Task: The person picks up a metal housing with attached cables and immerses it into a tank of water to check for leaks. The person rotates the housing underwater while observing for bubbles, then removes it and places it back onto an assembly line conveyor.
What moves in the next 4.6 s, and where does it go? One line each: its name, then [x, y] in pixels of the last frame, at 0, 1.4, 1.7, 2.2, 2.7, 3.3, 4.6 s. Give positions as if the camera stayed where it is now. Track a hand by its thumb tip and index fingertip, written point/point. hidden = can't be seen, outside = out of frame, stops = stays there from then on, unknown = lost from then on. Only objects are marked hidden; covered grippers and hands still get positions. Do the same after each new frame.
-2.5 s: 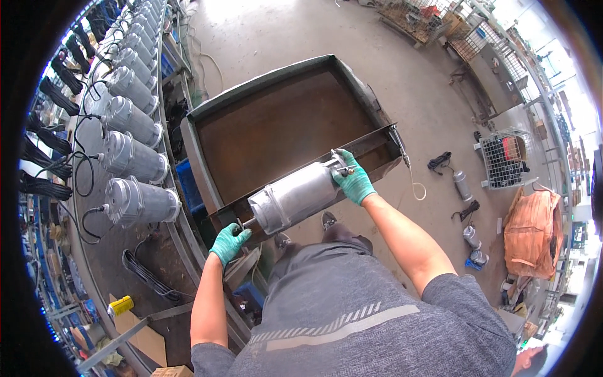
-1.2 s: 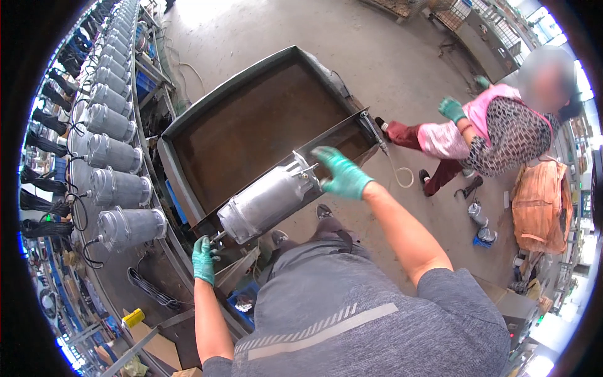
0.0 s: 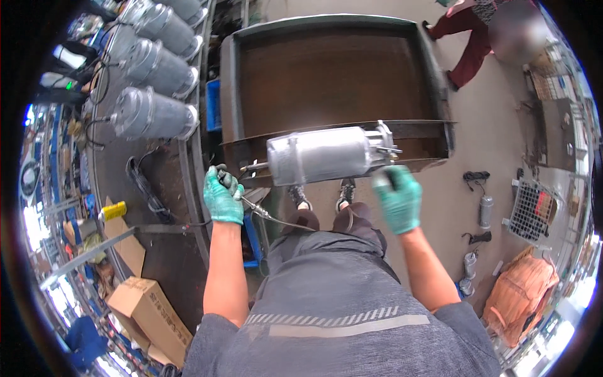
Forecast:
silver metal pump housing: [325, 156] [326, 157] [325, 158] [325, 158] [331, 153] [331, 153] [322, 128]
air hose with metal nozzle: [256, 208] [248, 179] [249, 178] [248, 177] [313, 182] hidden hidden
small metal test fitting: [254, 168] [263, 171] [263, 170] [262, 170] hidden hidden [253, 137]
left hand: [214, 164]/[225, 166] [244, 159]/[249, 168] [244, 159]/[249, 169] [242, 159]/[247, 167] [272, 144]/[272, 136] [310, 138]/[312, 131] [208, 156]/[212, 164]
right hand: [373, 180]/[380, 169] [387, 145]/[379, 132] [386, 146]/[378, 132] [384, 147]/[378, 133] [393, 177]/[401, 144] [451, 171]/[453, 172] [413, 113]/[401, 115]

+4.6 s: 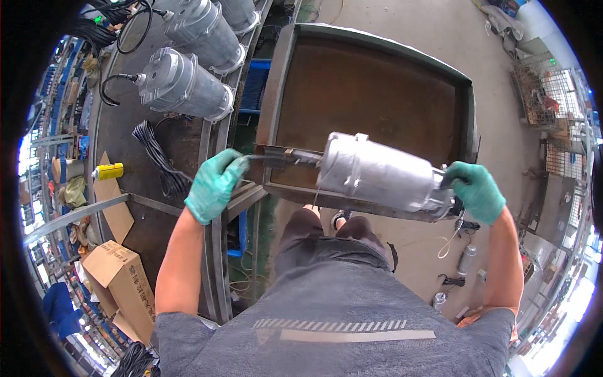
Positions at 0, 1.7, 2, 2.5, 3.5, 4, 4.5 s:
silver metal pump housing: [379, 175] [367, 122] stops
left hand: [248, 161]/[248, 169] [299, 128]/[291, 135] [297, 126]/[288, 134] [297, 126]/[288, 133] [293, 126]/[283, 133] stops
right hand: [457, 185]/[446, 182] [416, 136]/[412, 132] [410, 135]/[412, 131] [431, 142]/[434, 135] [457, 152]/[457, 158] stops

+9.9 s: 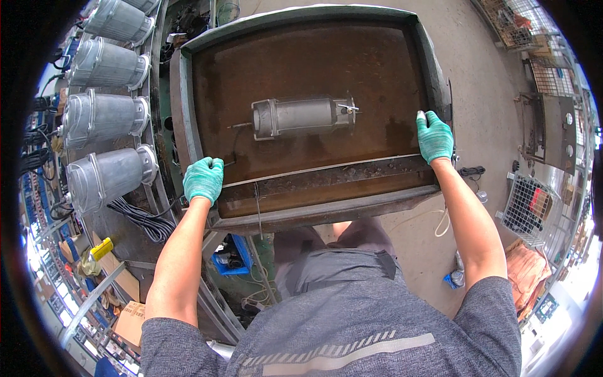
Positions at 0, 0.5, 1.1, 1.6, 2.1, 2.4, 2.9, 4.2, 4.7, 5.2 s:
silver metal pump housing: [301, 116] [301, 116] [301, 116] [301, 116] [300, 114] [301, 114] [301, 114] [322, 132] [288, 229] [300, 203]
small metal test fitting: hidden hidden hidden hidden hidden hidden hidden [195, 190] [189, 274] [218, 243]
left hand: [216, 159]/[212, 169] [216, 159]/[212, 168] [218, 157]/[215, 167] [222, 156]/[219, 165] [223, 157]/[223, 164] [223, 155]/[223, 164] [222, 153]/[221, 163] [163, 172]/[166, 187] [129, 263]/[136, 262] [185, 276]/[189, 278]

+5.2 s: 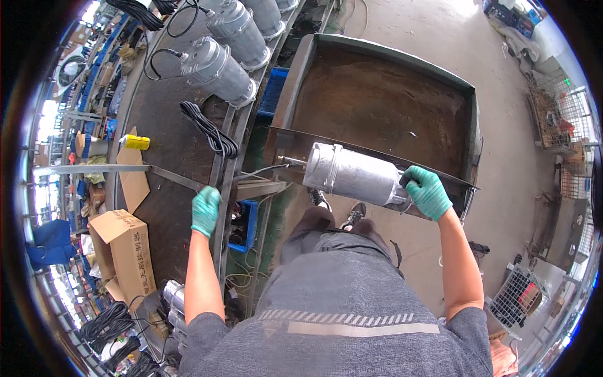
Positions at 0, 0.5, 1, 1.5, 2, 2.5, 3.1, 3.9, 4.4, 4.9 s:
small metal test fitting: [292, 161] [291, 161] [297, 161] [296, 163] [294, 165] [300, 164] [296, 162] [274, 138] stops
left hand: [221, 191]/[221, 197] [285, 172]/[280, 149] [291, 164]/[294, 155] [289, 163]/[294, 154] [292, 163]/[294, 153] [295, 163]/[298, 155] [292, 155]/[294, 161] [291, 154]/[288, 152] [318, 180]/[313, 147] [316, 181]/[311, 150]
right hand: [411, 185]/[403, 181] [408, 182]/[403, 175] [408, 183]/[408, 182] [406, 180]/[406, 180] [407, 178]/[408, 179] [411, 175]/[417, 179] [408, 172]/[419, 179] [413, 180]/[417, 176] [403, 179]/[418, 180] [413, 185]/[413, 183]

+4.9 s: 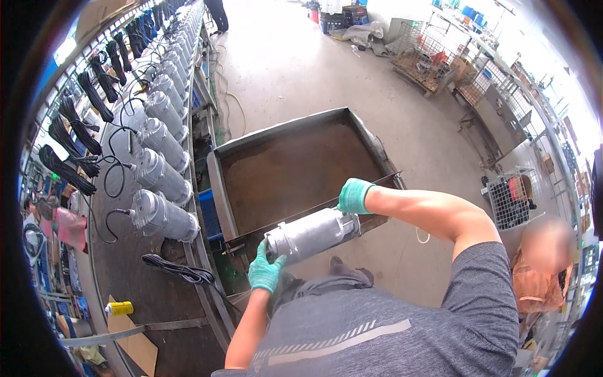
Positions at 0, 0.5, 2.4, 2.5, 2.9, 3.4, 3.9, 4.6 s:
coiled black power cable: [179, 270] [179, 270] [179, 270] [179, 270] [179, 270] [179, 270] [179, 270] [147, 304]
left hand: [284, 258]/[264, 239] [284, 255]/[265, 236] [282, 257]/[263, 237] [282, 257]/[263, 237] [280, 258]/[262, 239] [279, 259]/[262, 238] [192, 274]/[182, 285] [143, 311]/[147, 297]
right hand: [351, 208]/[350, 207] [351, 209]/[350, 201] [348, 208]/[345, 201] [348, 207]/[346, 201] [404, 171]/[404, 170] [404, 196]/[406, 196] [372, 196]/[374, 199] [342, 201]/[344, 210]

